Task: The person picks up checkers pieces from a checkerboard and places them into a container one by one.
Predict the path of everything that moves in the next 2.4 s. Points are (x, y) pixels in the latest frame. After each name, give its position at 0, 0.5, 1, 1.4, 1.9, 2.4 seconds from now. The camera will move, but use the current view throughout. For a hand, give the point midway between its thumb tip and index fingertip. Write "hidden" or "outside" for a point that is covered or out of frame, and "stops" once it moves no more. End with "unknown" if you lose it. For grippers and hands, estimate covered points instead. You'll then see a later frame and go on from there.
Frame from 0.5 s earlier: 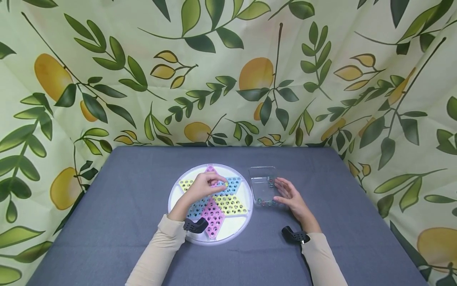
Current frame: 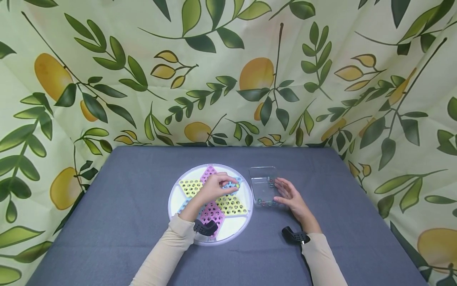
small yellow glass marble: (238, 186) (251, 189) (256, 189) (257, 190) (257, 191) hidden
left hand: (239, 188) (254, 192) (259, 191) stops

